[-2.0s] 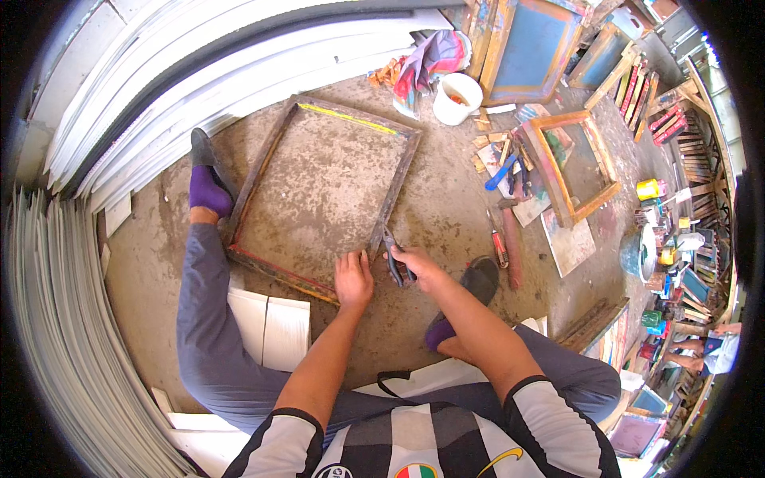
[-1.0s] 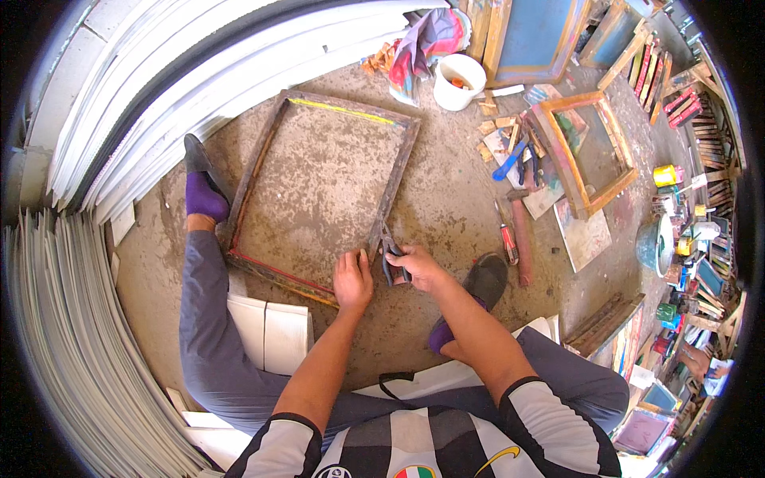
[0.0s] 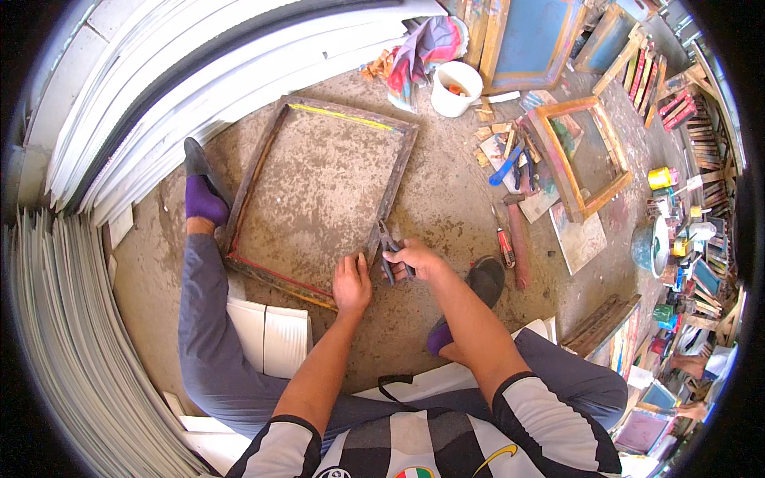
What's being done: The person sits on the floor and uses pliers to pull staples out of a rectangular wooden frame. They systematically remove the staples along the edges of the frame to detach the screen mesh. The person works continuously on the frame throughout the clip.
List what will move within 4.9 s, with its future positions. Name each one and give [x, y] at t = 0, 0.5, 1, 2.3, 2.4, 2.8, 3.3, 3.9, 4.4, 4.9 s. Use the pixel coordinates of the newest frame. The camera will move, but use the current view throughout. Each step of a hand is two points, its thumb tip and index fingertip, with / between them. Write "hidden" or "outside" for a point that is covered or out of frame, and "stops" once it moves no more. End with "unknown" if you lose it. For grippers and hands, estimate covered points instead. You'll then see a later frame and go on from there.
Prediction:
black-handled pliers: [391, 249] [397, 239] [397, 236] [408, 260] [409, 261] [405, 260] [404, 264] [403, 254] [420, 268] [417, 270]
dark wooden frame with yellow and red edges: [323, 198] [322, 200] [323, 199] [351, 198] stops
left hand: [363, 259]/[357, 257] [362, 259]/[356, 258] [366, 260]/[356, 256] [372, 286]/[371, 263] [371, 286]/[370, 263] [372, 285]/[369, 264] [379, 260]/[374, 252] [379, 258]/[373, 254] [382, 259]/[376, 250] [396, 260]/[388, 243]
right hand: [383, 254]/[387, 254] [391, 240]/[398, 239] [389, 235]/[394, 248] [403, 257]/[411, 267] [404, 260]/[412, 270] [402, 260]/[409, 265] [407, 256]/[406, 273] [398, 255]/[408, 269] [417, 274]/[416, 271] [416, 277]/[416, 267]

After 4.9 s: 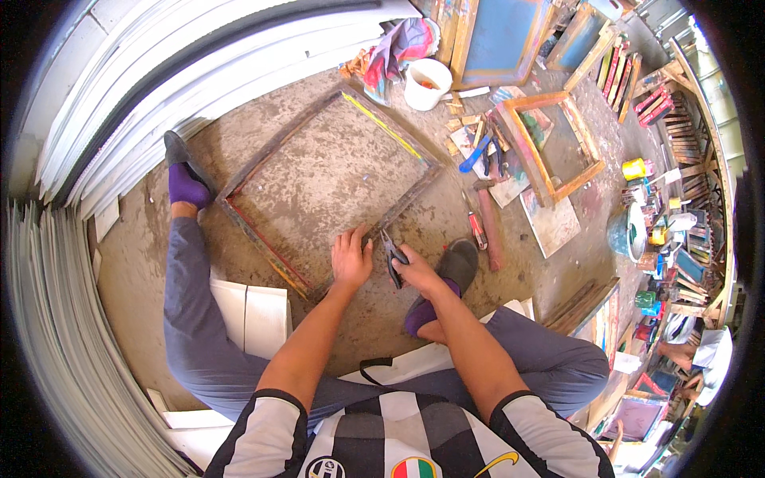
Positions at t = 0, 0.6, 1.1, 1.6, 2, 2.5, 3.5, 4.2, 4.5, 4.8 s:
black-handled pliers: [392, 255] [396, 254] [395, 255] [388, 253] [392, 245] [398, 231] [399, 231] [389, 237] [393, 252] [389, 242]
left hand: [371, 244]/[363, 228] [375, 238]/[367, 230] [372, 234]/[368, 234] [361, 231]/[354, 232] [338, 245]/[330, 252] [341, 248]/[334, 254] stops
right hand: [391, 261]/[391, 252] [394, 261]/[395, 257] [393, 263]/[394, 260] [387, 258]/[386, 255] [393, 248]/[390, 244] [399, 232]/[403, 234] [392, 232]/[401, 235] [388, 248]/[406, 244] [394, 250]/[398, 259] [391, 235]/[395, 239]

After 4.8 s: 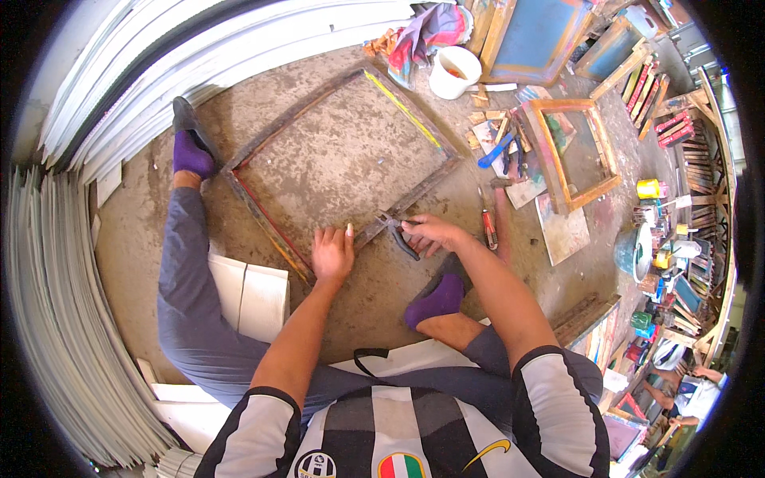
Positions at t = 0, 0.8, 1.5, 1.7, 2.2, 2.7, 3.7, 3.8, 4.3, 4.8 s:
black-handled pliers: [398, 231] [400, 231] [393, 224] [398, 232] [404, 224] [389, 218] [398, 235] [397, 233] [399, 232] [404, 229]
right hand: [401, 224]/[404, 227] [402, 223]/[397, 239] [393, 227]/[401, 244] [402, 223]/[399, 242] [399, 211]/[408, 237] [386, 223]/[405, 230] [399, 237]/[398, 244] [401, 234]/[397, 247] [408, 226]/[397, 245] [410, 225]/[408, 238]

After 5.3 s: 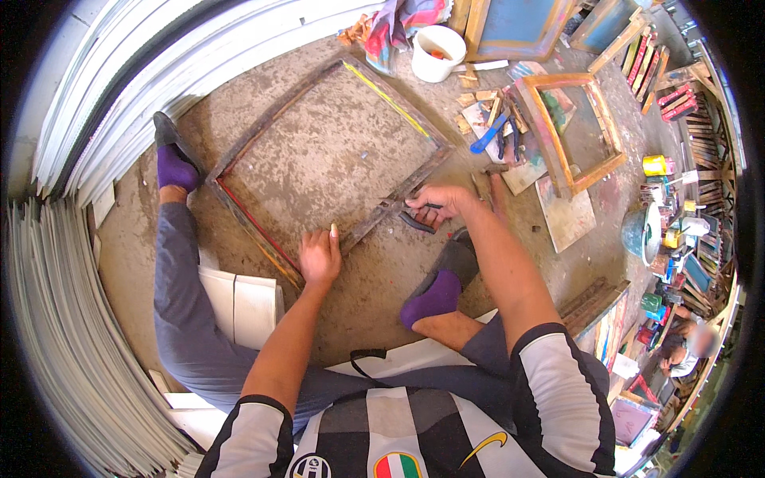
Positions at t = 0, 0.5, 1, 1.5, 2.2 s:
black-handled pliers: [409, 212] [409, 215] [383, 227] [406, 216] [403, 216]
left hand: [334, 230]/[329, 240] [334, 232]/[331, 241] [336, 230]/[330, 237] [358, 223]/[347, 224] [357, 223]/[349, 225]
right hand: [405, 202]/[414, 217] [404, 207]/[409, 222] [383, 227]/[392, 239] [412, 214]/[410, 217] [410, 209]/[397, 218]

